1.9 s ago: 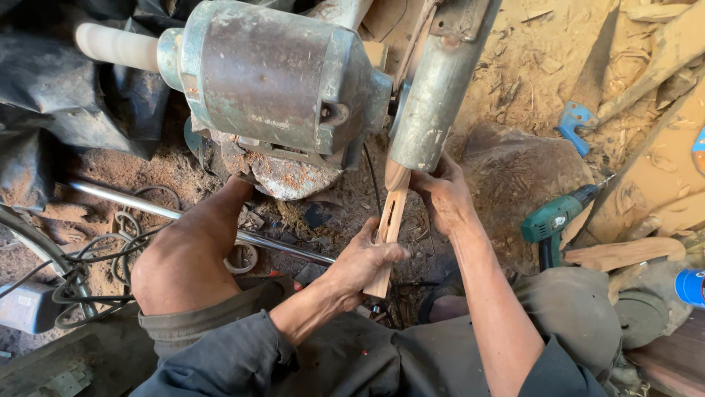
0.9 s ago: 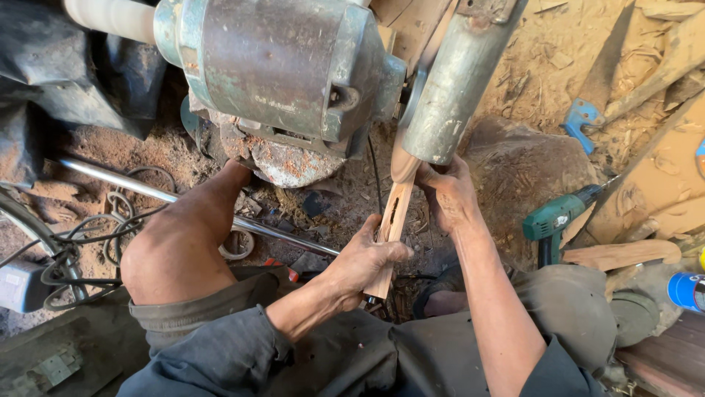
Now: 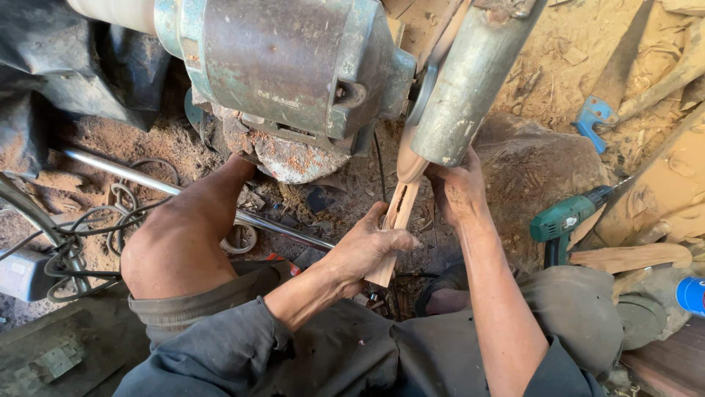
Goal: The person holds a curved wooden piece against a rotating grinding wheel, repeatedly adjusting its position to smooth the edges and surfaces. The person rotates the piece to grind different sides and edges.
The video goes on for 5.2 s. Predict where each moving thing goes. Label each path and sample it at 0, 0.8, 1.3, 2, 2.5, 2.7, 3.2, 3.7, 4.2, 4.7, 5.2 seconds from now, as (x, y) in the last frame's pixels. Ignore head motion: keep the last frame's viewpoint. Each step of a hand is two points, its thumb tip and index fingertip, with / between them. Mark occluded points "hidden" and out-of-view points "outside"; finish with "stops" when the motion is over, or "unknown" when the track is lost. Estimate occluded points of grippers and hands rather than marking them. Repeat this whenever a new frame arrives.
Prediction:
curved wooden piece with a slot: (404, 201) (405, 226) (446, 217) (406, 248) (402, 221) (399, 217) (423, 225) (415, 234) (407, 219) (404, 248) (404, 279)
left hand: (410, 244)/(382, 207) (391, 280)/(367, 237) (385, 299)/(358, 231) (375, 298)/(374, 246) (379, 289)/(377, 246) (379, 287)/(377, 243) (387, 278)/(386, 230) (402, 211)/(397, 186) (404, 220)/(402, 181) (397, 244)/(400, 209) (394, 279)/(395, 244)
right hand: (429, 163)/(435, 135) (410, 188)/(425, 143) (475, 192)/(472, 161) (417, 207)/(436, 151) (414, 180)/(417, 150) (410, 174)/(414, 144) (439, 156)/(455, 103) (432, 147)/(432, 113) (429, 138)/(428, 111) (414, 169)/(417, 137) (404, 211)/(410, 165)

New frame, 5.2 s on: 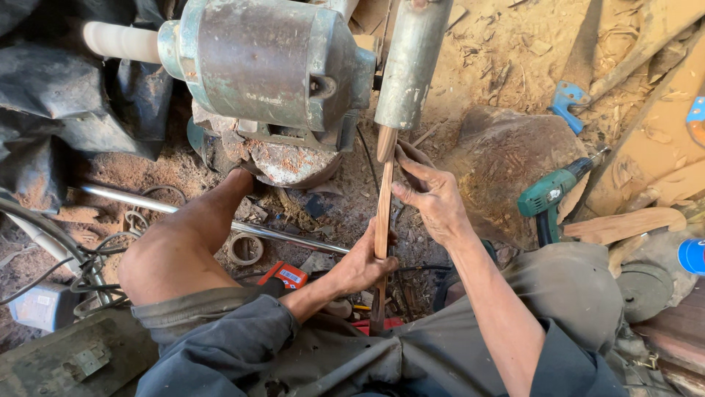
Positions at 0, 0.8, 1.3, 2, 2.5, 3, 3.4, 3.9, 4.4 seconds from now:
curved wooden piece with a slot: (382, 226) (393, 187) (391, 179) (386, 202) (381, 222) (358, 191) stops
green electric grinder with wheel: (272, 64) (272, 64) (272, 64) (272, 64) (272, 64) (272, 64) (286, 34) (279, 33) (265, 43)
left hand: (394, 263)/(393, 231) (401, 220)/(397, 185) (399, 211)/(394, 177) (395, 235)/(393, 208) (410, 248)/(396, 208) (218, 106)/(199, 110) (239, 130)/(236, 134) (238, 123)/(222, 126) (221, 126)/(212, 129)
right hand: (392, 192)/(394, 151) (406, 140)/(407, 115) (409, 129)/(411, 103) (399, 152)/(401, 129) (385, 204)/(382, 190) (350, 153)/(376, 144) (366, 102)/(361, 105) (364, 92)/(361, 85) (347, 114)/(360, 104)

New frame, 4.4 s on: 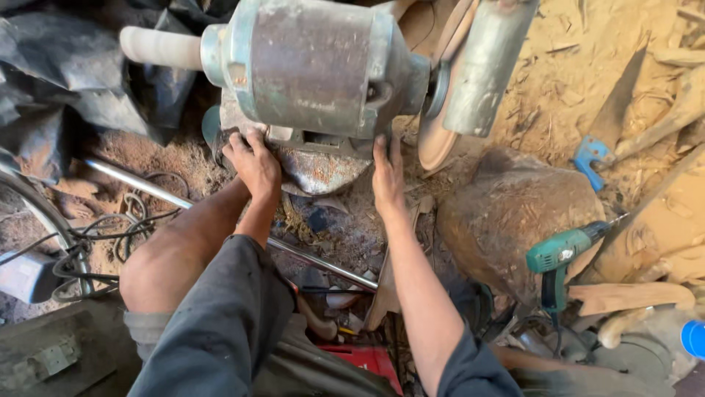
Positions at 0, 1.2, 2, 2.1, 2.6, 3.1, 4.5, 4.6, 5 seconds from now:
curved wooden piece with a slot: (389, 276) (405, 262) (442, 255) (444, 241) (447, 228) (444, 243) (435, 248) (439, 236) (443, 217)
left hand: (249, 132)/(238, 132) (387, 266)/(369, 234) (430, 283)/(418, 258) (434, 276)/(422, 253) (435, 265)/(423, 243) (435, 282)/(423, 251) (426, 283)/(416, 259) (431, 271)/(417, 244) (436, 257)/(420, 227)
right hand: (383, 142)/(394, 131) (392, 244)/(406, 231) (441, 196)/(440, 157) (441, 186)/(437, 153) (445, 176)/(440, 149) (442, 192)/(443, 154) (438, 190)/(436, 159) (443, 179)/(442, 146) (447, 167)/(450, 133)

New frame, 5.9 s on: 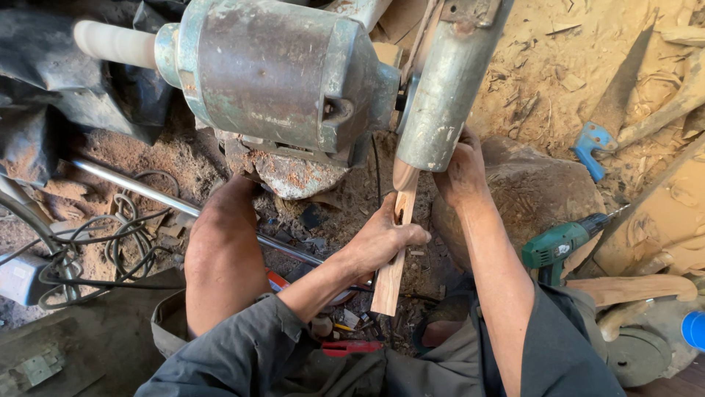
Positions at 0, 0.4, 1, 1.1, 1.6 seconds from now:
curved wooden piece with a slot: (403, 207) (403, 204) (400, 215) (400, 218) (395, 232)
left hand: (425, 237)/(411, 200) (424, 229)/(410, 193) (419, 252)/(403, 212) (417, 256)/(406, 218) (411, 275)/(402, 246)
right hand: (432, 140)/(430, 123) (435, 137)/(434, 119) (429, 156)/(429, 132) (429, 158)/(429, 136) (414, 175)/(417, 144)

